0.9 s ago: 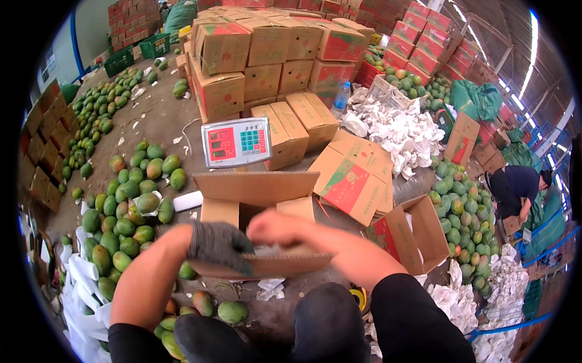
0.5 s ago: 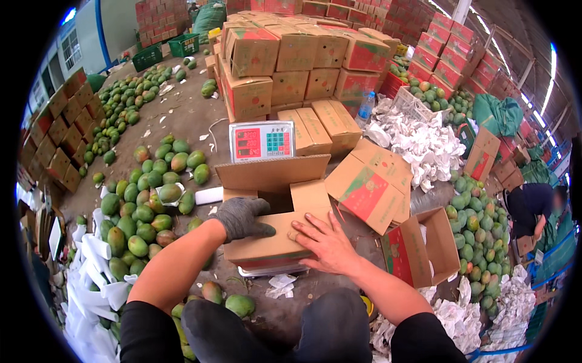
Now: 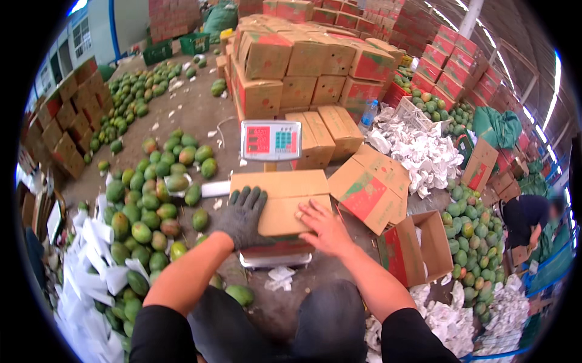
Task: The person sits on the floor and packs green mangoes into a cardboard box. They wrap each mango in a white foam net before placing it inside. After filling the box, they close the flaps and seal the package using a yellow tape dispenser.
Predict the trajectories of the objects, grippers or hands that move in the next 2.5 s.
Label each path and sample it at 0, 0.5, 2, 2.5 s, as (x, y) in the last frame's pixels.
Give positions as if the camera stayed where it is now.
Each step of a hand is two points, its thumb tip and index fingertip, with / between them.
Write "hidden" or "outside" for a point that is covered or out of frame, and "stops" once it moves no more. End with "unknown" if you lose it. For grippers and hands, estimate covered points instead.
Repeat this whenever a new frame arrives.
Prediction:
left hand: (271, 242)/(262, 193) (272, 242)/(266, 196) (273, 246)/(272, 200) (285, 246)/(273, 200)
right hand: (304, 237)/(300, 213) (350, 329)/(352, 329) (316, 183)/(321, 177) (285, 205)/(283, 183)

